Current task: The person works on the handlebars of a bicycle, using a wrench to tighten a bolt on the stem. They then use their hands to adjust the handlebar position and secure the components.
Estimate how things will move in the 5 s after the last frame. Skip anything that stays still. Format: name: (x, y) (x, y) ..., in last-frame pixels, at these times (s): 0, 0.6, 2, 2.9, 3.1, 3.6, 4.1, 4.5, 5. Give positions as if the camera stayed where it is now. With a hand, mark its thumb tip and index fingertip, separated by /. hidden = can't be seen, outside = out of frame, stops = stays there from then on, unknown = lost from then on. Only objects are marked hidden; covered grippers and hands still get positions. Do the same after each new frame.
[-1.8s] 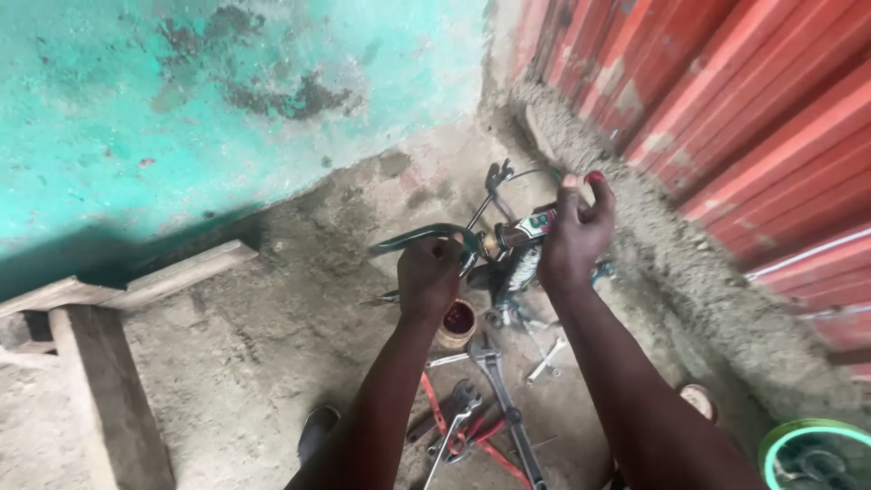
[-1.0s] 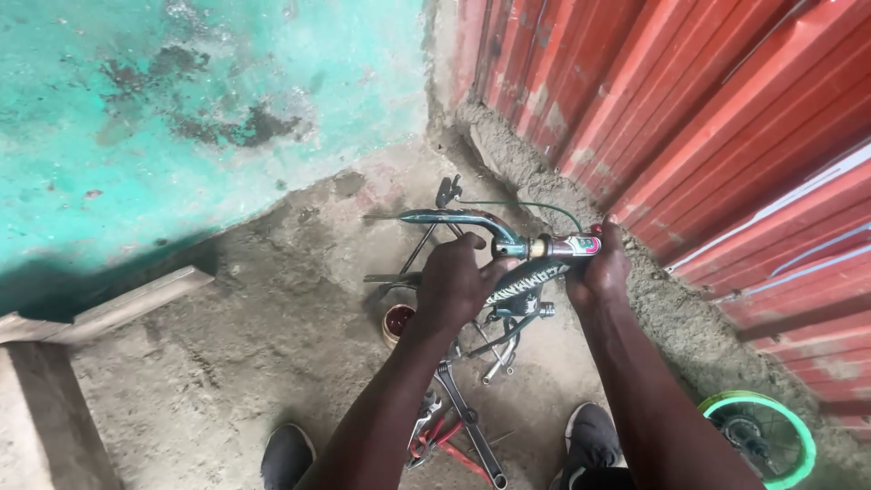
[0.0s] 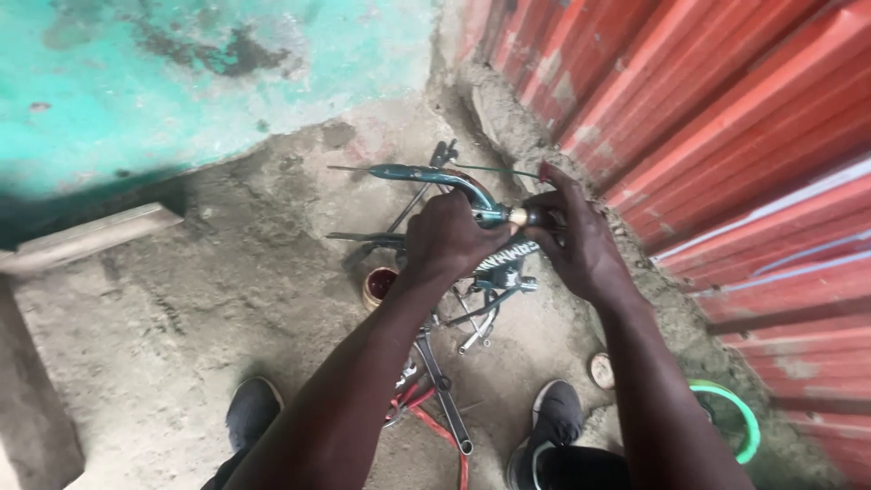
dark green bicycle fork: (468, 189) (402, 181) (377, 188) (378, 198) (388, 208) (390, 209) (384, 204) stops
dark green bicycle frame with white lettering: (506, 259) (485, 256) (476, 259) (478, 258) (486, 259) stops
left hand: (512, 227)/(470, 216) (443, 213)/(415, 219) (415, 212)/(384, 232) (419, 217)/(382, 237) (424, 226)/(382, 241) (424, 232)/(385, 248) (423, 229)/(385, 248) (425, 226)/(386, 243) (419, 222)/(383, 241)
right hand: (522, 232)/(543, 172) (520, 234)/(536, 185) (511, 228)/(509, 220) (519, 226)/(504, 221) (524, 223)/(504, 221) (524, 220)/(506, 220) (526, 240)/(516, 226) (538, 236)/(536, 232) (525, 230)/(523, 225)

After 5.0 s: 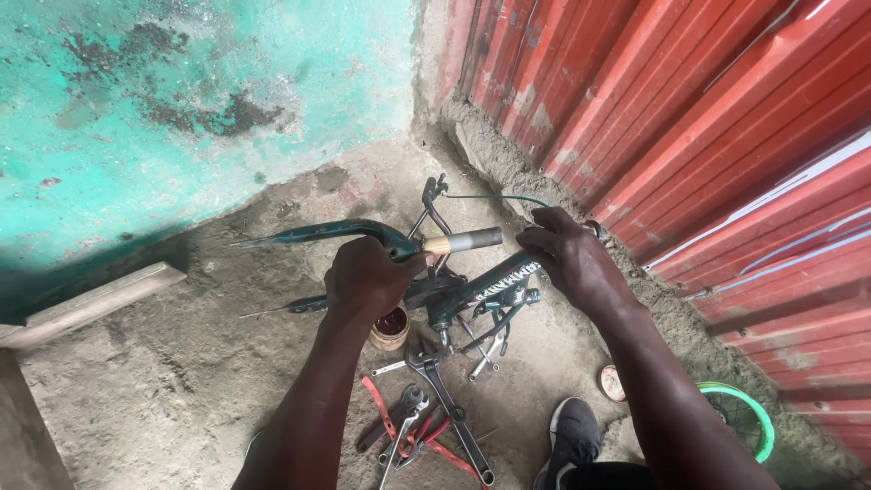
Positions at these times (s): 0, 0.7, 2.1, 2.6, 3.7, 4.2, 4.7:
right hand: (524, 254)/(521, 250) (528, 263)/(519, 239) (538, 257)/(527, 245) (534, 264)/(511, 231) (529, 272)/(525, 244) (519, 272)/(519, 240) (517, 267)/(503, 232)

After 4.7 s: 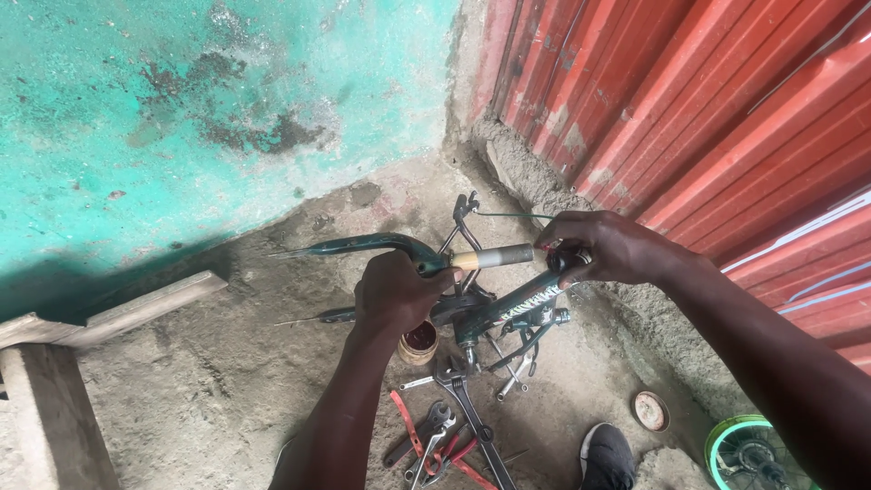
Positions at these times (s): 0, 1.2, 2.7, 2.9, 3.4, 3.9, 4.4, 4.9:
dark green bicycle frame with white lettering: (517, 304) (516, 305) (519, 304) (518, 303) (520, 314) (519, 298) (513, 286) (514, 289)
right hand: (554, 287)/(539, 251) (552, 286)/(534, 260) (553, 281)/(550, 272) (549, 286)/(543, 265) (556, 299)/(545, 288) (555, 265)/(543, 262) (544, 246)/(571, 189) (538, 259)/(576, 203)

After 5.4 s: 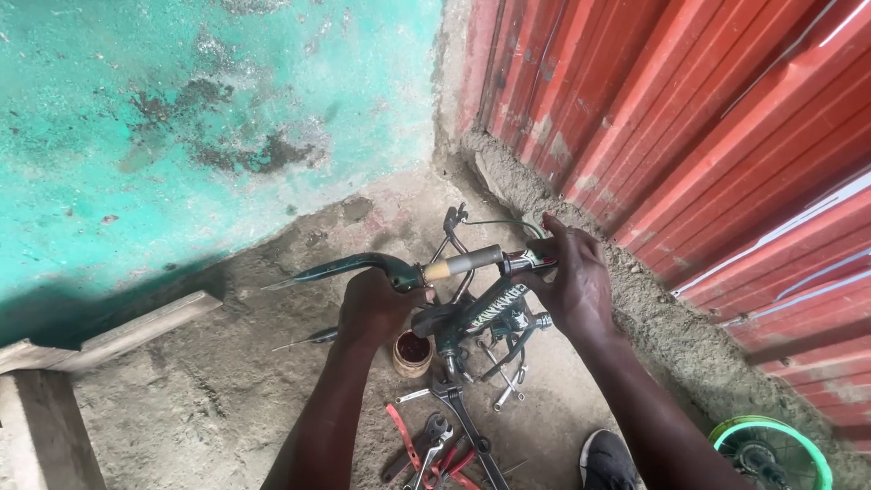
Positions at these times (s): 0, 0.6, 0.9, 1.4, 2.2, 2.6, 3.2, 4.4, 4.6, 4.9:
dark green bicycle fork: (396, 269) (410, 267) (410, 284) (410, 283) (415, 283) (417, 285) (432, 289) stops
dark green bicycle frame with white lettering: (493, 308) (475, 320) (459, 329) (457, 331) (458, 332) (461, 334) (466, 343) (474, 335) (474, 330) (470, 336)
left hand: (431, 295)/(403, 299) (451, 277)/(425, 275) (454, 284)/(437, 303) (456, 292)/(447, 305) (461, 285)/(449, 300) (462, 297)/(450, 296) (482, 286)/(460, 298) (495, 287)/(471, 294) (498, 281)/(468, 292) (485, 289)/(456, 305)
right hand: (511, 281)/(546, 219) (478, 297)/(517, 219) (458, 316)/(497, 234) (487, 293)/(429, 268) (496, 296)/(426, 265) (485, 300)/(432, 285) (451, 295)/(473, 238) (472, 269)/(488, 223) (482, 273)/(473, 243) (474, 293)/(457, 266)

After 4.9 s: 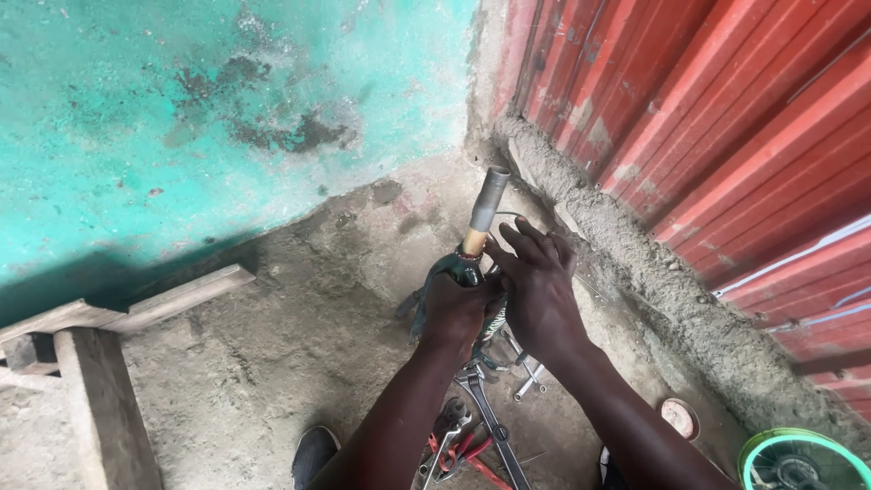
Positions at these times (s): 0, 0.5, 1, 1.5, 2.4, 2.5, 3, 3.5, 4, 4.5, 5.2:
dark green bicycle fork: (461, 269) (460, 268) (460, 268) (465, 265) (463, 266) (460, 264) (452, 263) (442, 251) (450, 224) (412, 210) (375, 207)
dark green bicycle frame with white lettering: (495, 321) (493, 324) (490, 329) (548, 264) (501, 314) (496, 313) (498, 307) (492, 290) (483, 264) (452, 251) (419, 242)
left hand: (513, 275)/(483, 289) (513, 279)/(496, 284) (506, 275)/(492, 285) (506, 267)/(491, 277) (509, 264)/(492, 275) (508, 262)/(491, 275) (505, 267)/(488, 280) (484, 258)/(473, 257) (482, 219)/(475, 233) (437, 194)/(436, 212) (391, 191)/(399, 202)
right hand: (502, 278)/(486, 249) (504, 274)/(490, 248) (496, 280)/(480, 254) (454, 294)/(488, 258) (467, 283)/(486, 251) (467, 287)/(483, 254) (538, 233)/(550, 209) (477, 338)/(478, 343) (433, 370)/(446, 341) (442, 353)/(456, 351) (415, 351)/(436, 317)

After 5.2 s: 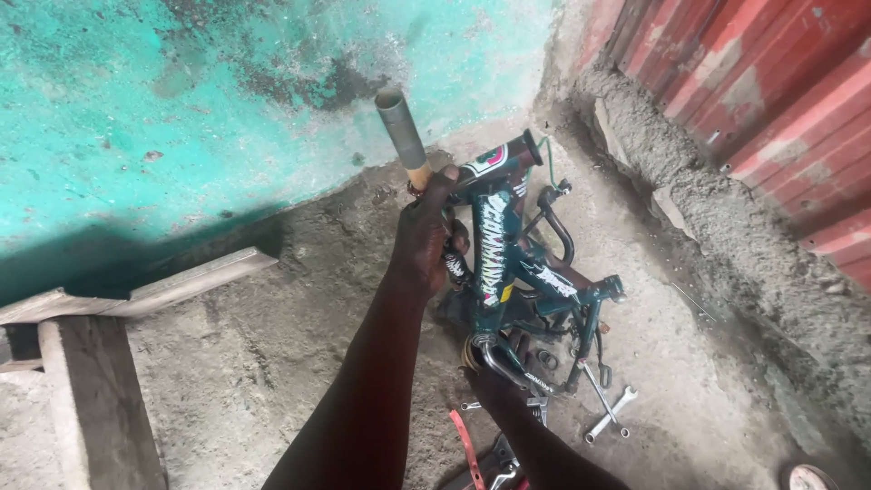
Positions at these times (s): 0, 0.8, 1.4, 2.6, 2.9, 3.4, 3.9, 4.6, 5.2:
dark green bicycle fork: (429, 195) (466, 208) (527, 329) (442, 241) (436, 236) (537, 264) (613, 365) (594, 329) (590, 342)
dark green bicycle frame with white lettering: (493, 252) (530, 269) (601, 396) (493, 293) (495, 290) (595, 326) (691, 448) outside outside
left hand: (455, 170)/(466, 187) (505, 180)/(510, 207) (606, 309)/(581, 328) (469, 225)/(489, 228) (466, 220)/(481, 228) (594, 254)/(576, 265) (696, 383)/(647, 365) (662, 367)/(622, 370) (626, 375)/(591, 366)
right hand: (462, 367)/(492, 330) (463, 413)/(481, 393) (775, 411)/(849, 367) (444, 396)/(460, 364) (430, 400)/(461, 354) (641, 471)/(674, 426) (666, 399)/(779, 337) unknown

